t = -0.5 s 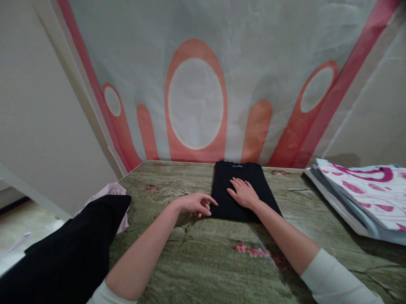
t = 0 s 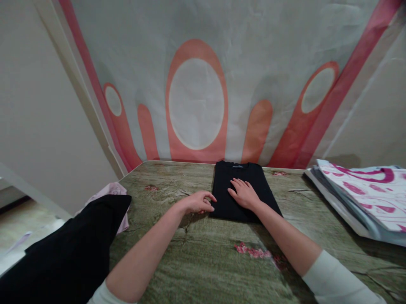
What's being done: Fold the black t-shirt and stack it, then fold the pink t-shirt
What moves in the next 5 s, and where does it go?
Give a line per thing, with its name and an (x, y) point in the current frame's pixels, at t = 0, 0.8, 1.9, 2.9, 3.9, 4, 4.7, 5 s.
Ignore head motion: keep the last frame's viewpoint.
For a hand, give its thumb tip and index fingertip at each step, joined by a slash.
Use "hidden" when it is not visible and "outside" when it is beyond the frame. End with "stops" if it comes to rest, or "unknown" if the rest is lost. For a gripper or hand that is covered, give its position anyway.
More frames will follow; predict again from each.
folded black t-shirt: (242, 190) (243, 193) (246, 195) (242, 201) (237, 204) (236, 205) (235, 203) (234, 192)
left hand: (216, 211)/(216, 204) (217, 209)/(214, 209) (218, 187)/(216, 194) (213, 192)/(210, 194) (226, 193)/(220, 182) (224, 193)/(220, 184) (229, 192)/(232, 182) (230, 183)/(232, 174)
right hand: (230, 190)/(231, 182) (215, 204)/(209, 195) (231, 205)/(228, 194) (241, 192)/(245, 182) (244, 196)/(256, 186) (243, 197)/(257, 187) (237, 212)/(252, 220) (229, 224)/(242, 228)

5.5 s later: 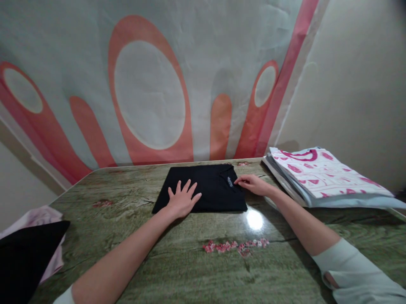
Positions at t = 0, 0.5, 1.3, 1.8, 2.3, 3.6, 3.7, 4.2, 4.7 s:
folded black t-shirt: (200, 188) (213, 190) stops
left hand: (200, 195)/(197, 185) (200, 182)/(198, 171) (218, 201)/(218, 194) (219, 197)/(218, 197) (219, 194)/(219, 193) (225, 237)/(226, 236) (227, 236)/(227, 235) (226, 231)/(221, 206) (230, 239)/(232, 216)
right hand: (238, 184)/(235, 186) (236, 204)/(239, 209) (231, 213)/(232, 213) (230, 219)/(225, 207) (230, 212)/(224, 206) (231, 216)/(232, 222) (231, 214)/(232, 220) (222, 213)/(217, 197) (223, 203)/(222, 191)

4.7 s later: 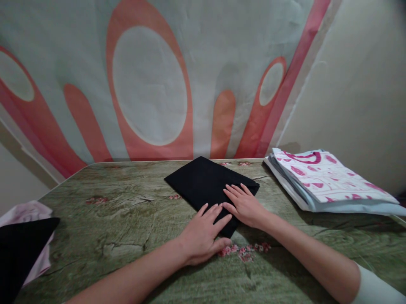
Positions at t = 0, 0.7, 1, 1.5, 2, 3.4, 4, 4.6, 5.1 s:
folded black t-shirt: (211, 188) (211, 188) (211, 188) (212, 188) (214, 186) (213, 205) (212, 204) (213, 202) (215, 202)
left hand: (231, 242)/(233, 217) (223, 228)/(228, 211) (215, 212)/(217, 198) (210, 208)/(210, 194) (199, 199)/(198, 188) (199, 203)/(200, 189) (197, 201)/(198, 188) (194, 203)/(185, 190) (180, 192)/(179, 188)
right hand: (224, 203)/(222, 191) (245, 193)/(246, 181) (247, 193)/(250, 179) (229, 206)/(225, 186) (238, 232)/(236, 204) (241, 207)/(243, 191) (230, 227)/(228, 204) (240, 212)/(233, 196) (225, 244)/(213, 220)

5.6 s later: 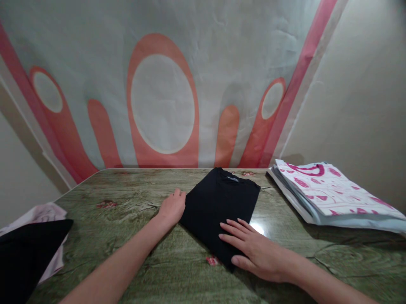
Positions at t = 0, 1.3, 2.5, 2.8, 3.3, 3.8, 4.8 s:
folded black t-shirt: (221, 212) (228, 211) stops
left hand: (185, 201)/(185, 199) (209, 219)/(211, 202) (223, 219)/(218, 203) (219, 196)/(213, 185) (219, 197)/(213, 186) (219, 197)/(214, 186) (219, 196)/(210, 184)
right hand: (234, 263)/(219, 238) (238, 230)/(239, 209) (237, 204)/(232, 191) (225, 182)/(222, 182) (223, 185)/(225, 184) (224, 183)/(227, 183) (229, 187)/(227, 178)

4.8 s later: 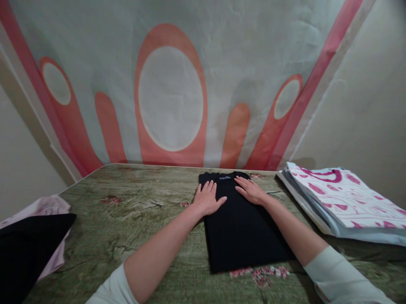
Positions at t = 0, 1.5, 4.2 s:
folded black t-shirt: (239, 217) (239, 217) (231, 207)
left hand: (227, 197)/(216, 184) (212, 187)/(212, 179) (213, 175)/(210, 171)
right hand: (237, 188)/(234, 179) (242, 207)/(242, 191) (262, 221)/(265, 225)

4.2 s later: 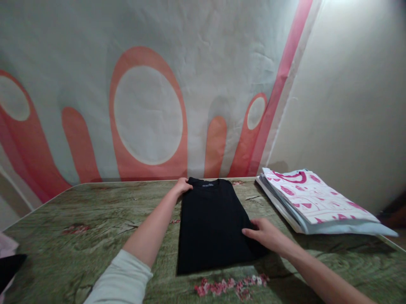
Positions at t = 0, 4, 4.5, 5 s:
folded black t-shirt: (213, 220) (274, 180) stops
pink t-shirt: (6, 246) (6, 246) (43, 234) (72, 225)
left hand: (196, 188)/(193, 184) (225, 224)/(228, 217) unknown
right hand: (243, 231)/(246, 235) (228, 197)/(230, 191) (219, 212)/(219, 204) (219, 212)/(218, 204)

